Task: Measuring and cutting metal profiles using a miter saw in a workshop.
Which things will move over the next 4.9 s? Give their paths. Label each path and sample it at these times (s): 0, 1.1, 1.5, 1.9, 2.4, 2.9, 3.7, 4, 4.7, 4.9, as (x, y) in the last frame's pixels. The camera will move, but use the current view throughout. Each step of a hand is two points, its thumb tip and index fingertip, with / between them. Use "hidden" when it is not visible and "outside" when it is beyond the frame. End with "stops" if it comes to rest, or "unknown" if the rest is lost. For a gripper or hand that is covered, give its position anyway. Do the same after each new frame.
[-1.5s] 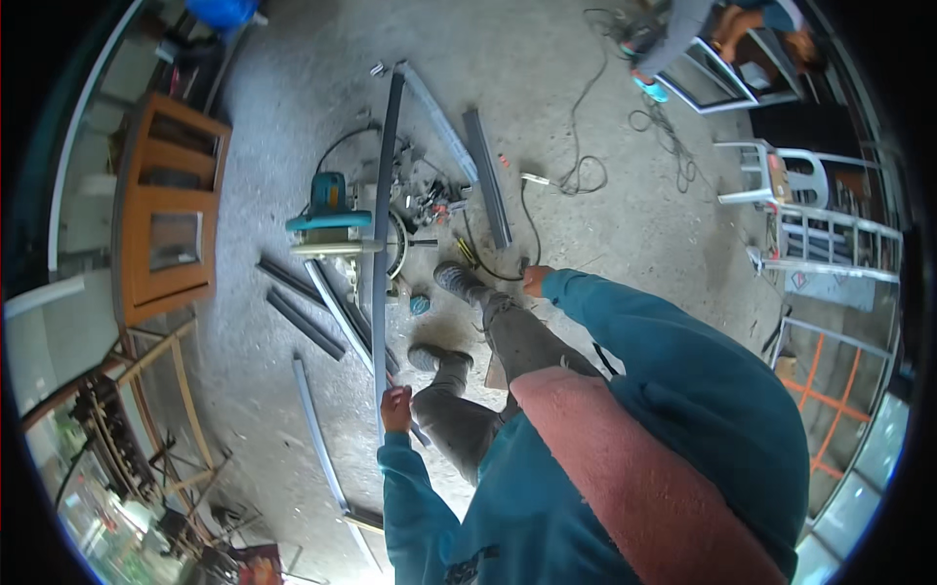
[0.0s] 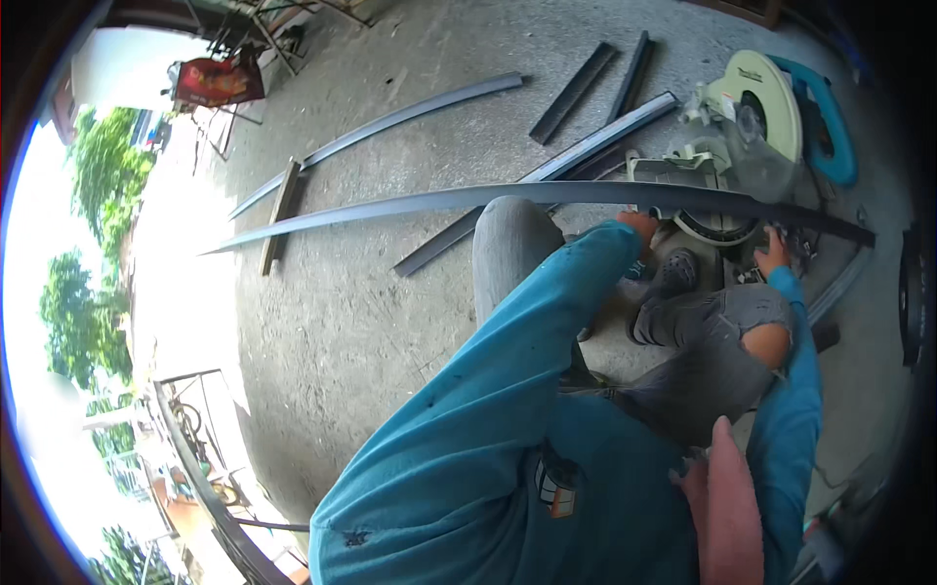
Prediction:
long dark gray metal profile: (505, 193) (617, 184) (619, 189) (670, 201) (670, 201) (670, 201) (677, 194) (683, 206) (669, 203) (670, 201)
tape measure with yellow blade: (635, 271) (635, 271) (645, 273) (683, 245) (655, 245) (618, 245) (614, 214) (613, 205) stops
left hand: (657, 258)/(654, 228) (625, 284)/(634, 256) (645, 282)/(639, 264) (691, 232)/(682, 232) (674, 248)/(674, 263) (630, 233)/(616, 244) (638, 202)/(631, 204) (640, 193)/(616, 200) (629, 182)/(606, 187) (638, 184)/(615, 191)
right hand: (763, 254)/(772, 229) (721, 241)/(730, 212) (723, 240)/(736, 216) (695, 256)/(687, 240) (688, 263)/(680, 253) (843, 274)/(837, 263) (776, 208)/(770, 210) (771, 201)/(765, 203) stops

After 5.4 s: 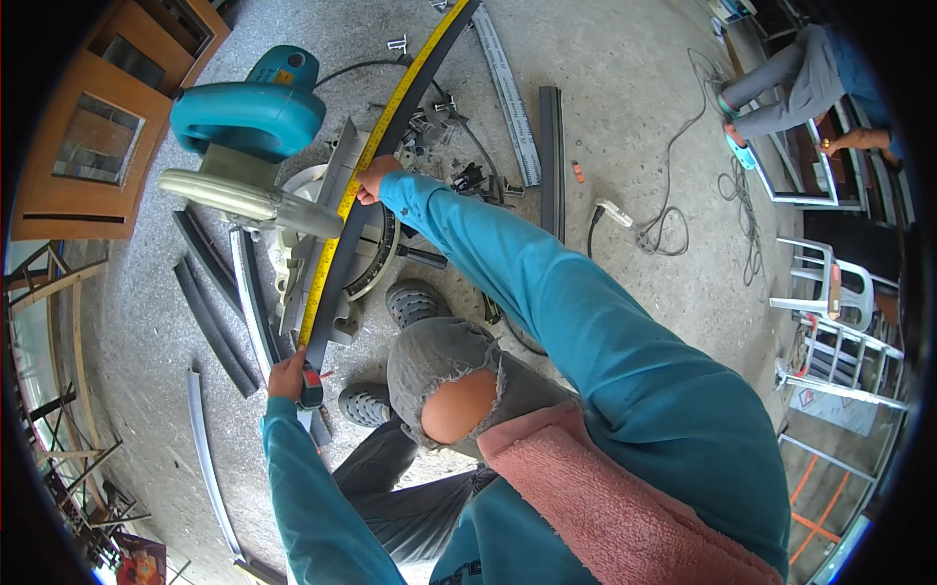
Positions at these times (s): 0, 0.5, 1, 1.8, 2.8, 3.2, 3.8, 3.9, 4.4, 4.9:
long dark gray metal profile: (322, 325) (321, 336) (311, 365) (315, 363) (324, 392) stops
tape measure with yellow blade: (310, 388) (319, 380) (312, 407) (319, 406) (327, 434) stops
yellow and black utility knife: (484, 282) (484, 282) (484, 282) (484, 282) (387, 272) (367, 264) (359, 259) stops
left hand: (300, 348)/(301, 367) (304, 347)/(298, 355) (298, 372)/(292, 380) (300, 372)/(298, 380) (306, 405)/(302, 413) stops
right hand: (354, 177)/(354, 181) (374, 182)/(378, 182) (361, 205)/(358, 204) (485, 291)/(501, 274) (377, 271)/(378, 250) (365, 270)/(367, 259) (358, 261)/(359, 254) stops

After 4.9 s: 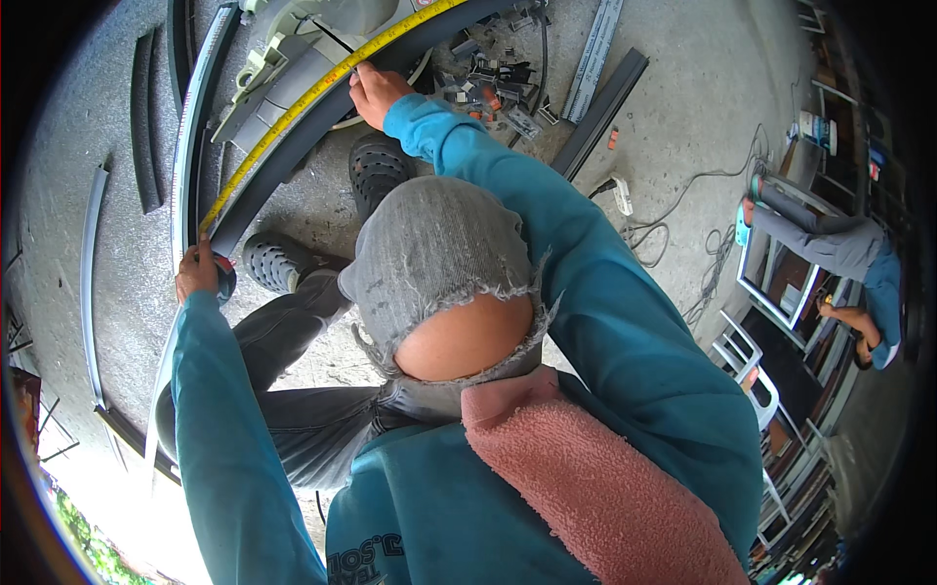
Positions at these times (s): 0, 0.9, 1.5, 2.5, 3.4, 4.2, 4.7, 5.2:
long dark gray metal profile: (234, 225) (239, 224) (241, 218) (235, 224) (245, 145) (223, 163) (242, 139) (274, 113)
tape measure with yellow blade: (223, 278) (225, 279) (226, 276) (349, 253) (325, 234) stops
yellow and black utility knife: (360, 80) (391, 120) hidden hidden (438, 200) hidden hidden hidden
left hand: (206, 235)/(196, 247) (206, 238)/(199, 249) (212, 240)/(200, 243) (362, 229)/(329, 222) (255, 131)/(232, 125) (253, 129)/(234, 120) (254, 125)/(232, 117) (297, 90)/(271, 85)
right hand: (351, 86)/(358, 79) (377, 122)/(394, 125) (384, 143)/(394, 115) (424, 78)/(429, 34) (397, 65)/(405, 37) (401, 119)/(422, 114) (393, 141)/(422, 118) (543, 22)/(534, 17)

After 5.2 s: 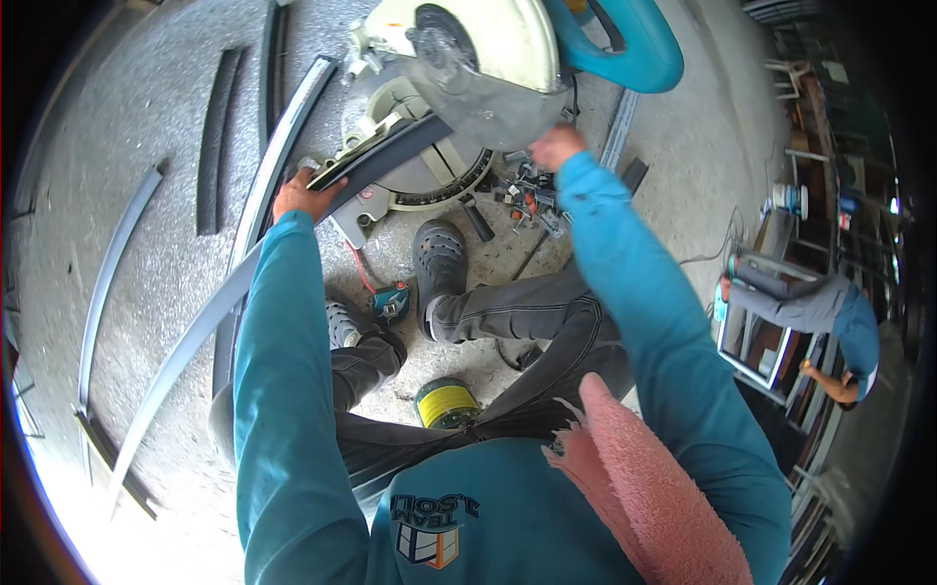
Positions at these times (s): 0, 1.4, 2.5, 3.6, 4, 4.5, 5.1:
long dark gray metal profile: (325, 197) (245, 279) stops
teal and cream miter saw: (490, 51) (439, 97) (447, 81) (440, 103) stops
left hand: (351, 181)/(321, 171) (319, 202)/(285, 195) stops
right hand: (546, 138)/(538, 134) (532, 124)/(532, 112) (573, 45)/(533, 60) (542, 98)/(528, 106) (541, 100)/(528, 108) (541, 94)/(531, 106) (537, 104)/(530, 116)

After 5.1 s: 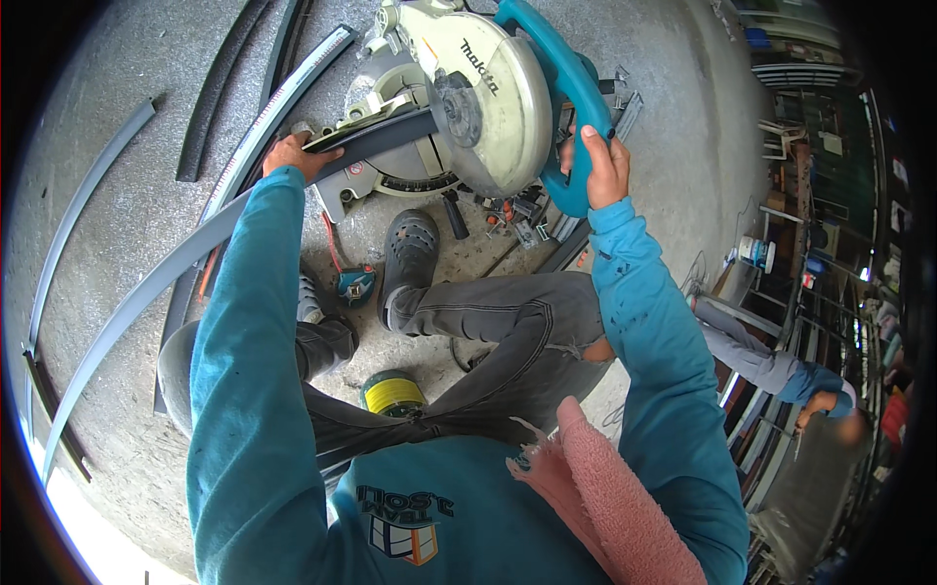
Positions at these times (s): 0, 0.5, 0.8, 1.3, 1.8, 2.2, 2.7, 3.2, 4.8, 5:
long dark gray metal profile: (237, 211) (235, 212) (234, 213) (233, 215) (228, 216) (285, 174) (270, 173) (238, 202) (186, 185) (245, 191)
teal and cream miter saw: (490, 99) (488, 103) (487, 105) (480, 108) (472, 112) (476, 110) (534, 95) (548, 69) stops
short dark gray metal profile: hidden hidden hidden hidden hidden hidden (648, 116) (559, 72) (550, 270) (603, 303)
right hand: (586, 127)/(573, 137) (579, 136)/(567, 142) (574, 143)/(563, 148) (563, 151)/(553, 155) (543, 160)/(541, 155) (527, 170)/(527, 167) (578, 93)/(583, 88) (516, 106)/(501, 105) (492, 295)/(499, 295) (543, 322)/(550, 321)

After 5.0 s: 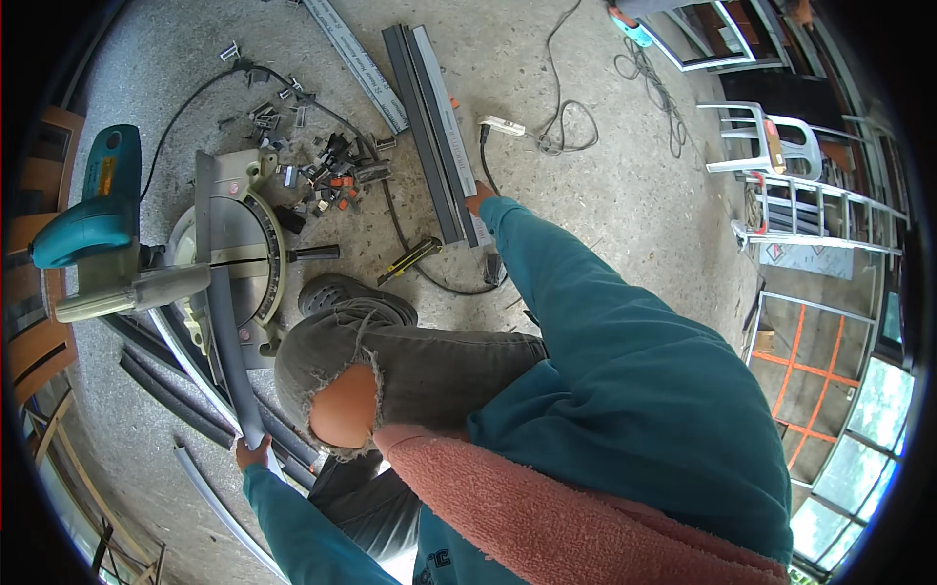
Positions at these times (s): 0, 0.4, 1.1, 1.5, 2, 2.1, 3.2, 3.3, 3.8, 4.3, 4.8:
long dark gray metal profile: (253, 436) (247, 474) (258, 485) (252, 474) (256, 483) (250, 472) (222, 382) stops
tape measure with yellow blade: (320, 405) (320, 405) (320, 405) (320, 405) (320, 405) (321, 403) (326, 390) hidden hidden hidden (286, 442)
yellow and black utility knife: (410, 259) (410, 259) (410, 259) hidden hidden hidden hidden (343, 312) (347, 282) (232, 309) (225, 184)
short dark gray metal profile: (420, 136) (375, 171) (384, 169) (332, 176) stops
short dark gray metal profile: (451, 135) (398, 152) (404, 164) (336, 185) stops
left hand: (267, 441)/(247, 441) (261, 471)/(239, 473) (252, 492)/(243, 484) (256, 483)/(250, 478) (237, 373)/(235, 368) (231, 342)/(221, 337) (345, 388)/(324, 373) (337, 390)/(317, 379) (339, 391)/(321, 376) (314, 383)/(303, 366) (268, 402)/(284, 410)
right hand: (456, 199)/(461, 187) (409, 242)/(419, 225) (434, 228)/(437, 218) (352, 266)/(346, 256) (220, 318)/(235, 318) (210, 279)/(222, 280) (369, 286)/(362, 268) (378, 308)/(368, 287) (372, 304)/(369, 284) (285, 321)/(291, 327) (239, 180)/(239, 185)

